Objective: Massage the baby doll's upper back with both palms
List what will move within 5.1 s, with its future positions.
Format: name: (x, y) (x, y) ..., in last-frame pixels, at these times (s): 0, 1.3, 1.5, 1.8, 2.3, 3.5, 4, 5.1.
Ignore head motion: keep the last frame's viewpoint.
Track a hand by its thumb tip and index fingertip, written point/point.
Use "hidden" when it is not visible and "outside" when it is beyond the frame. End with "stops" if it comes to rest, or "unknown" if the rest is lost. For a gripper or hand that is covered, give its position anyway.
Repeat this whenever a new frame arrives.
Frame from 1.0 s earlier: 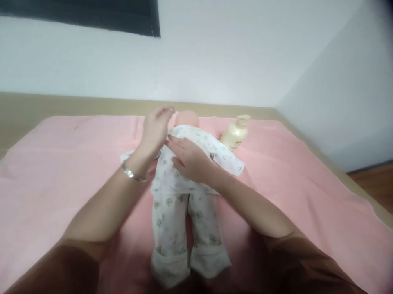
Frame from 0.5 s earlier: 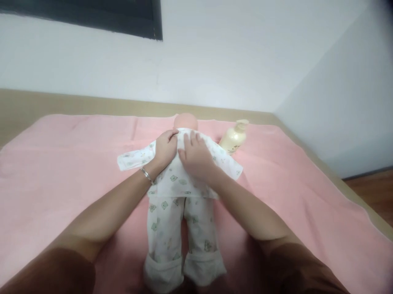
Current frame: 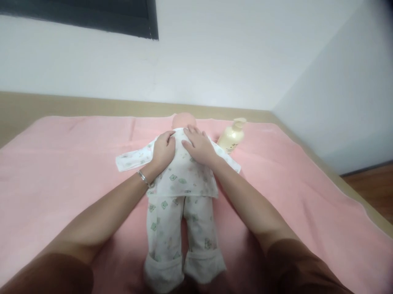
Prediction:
left hand: (172, 138)/(177, 133) (171, 139)/(177, 135) (170, 139)/(177, 135) (172, 139)/(178, 135) (172, 139)/(177, 136) (172, 141)/(177, 135) (170, 140)/(176, 135) (180, 139)/(180, 135)
right hand: (184, 141)/(185, 130) (186, 143)/(193, 134) (175, 156)/(173, 141) (182, 144)/(181, 133) (178, 148)/(175, 136) (186, 140)/(189, 132) (180, 148)/(176, 138) (185, 145)/(192, 137)

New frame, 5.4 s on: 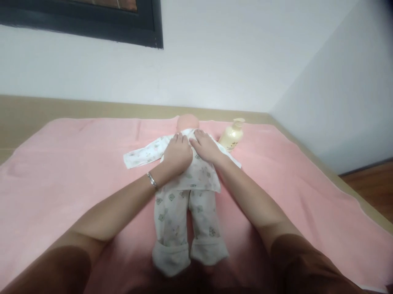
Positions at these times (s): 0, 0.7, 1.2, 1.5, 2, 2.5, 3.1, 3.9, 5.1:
left hand: (187, 145)/(186, 140) (185, 144)/(185, 141) (181, 140)/(180, 135) (181, 139)/(179, 135) (179, 139)/(182, 142) (182, 145)/(184, 148) (180, 138)/(180, 140) (177, 136)/(179, 142) (179, 138)/(178, 143)
right hand: (191, 139)/(192, 137) (190, 140)/(192, 136) (188, 141)/(192, 132) (188, 141)/(192, 133) (185, 148)/(188, 137) (188, 142)/(191, 138) (188, 140)/(191, 136) (185, 149)/(185, 140) (189, 141)/(194, 141)

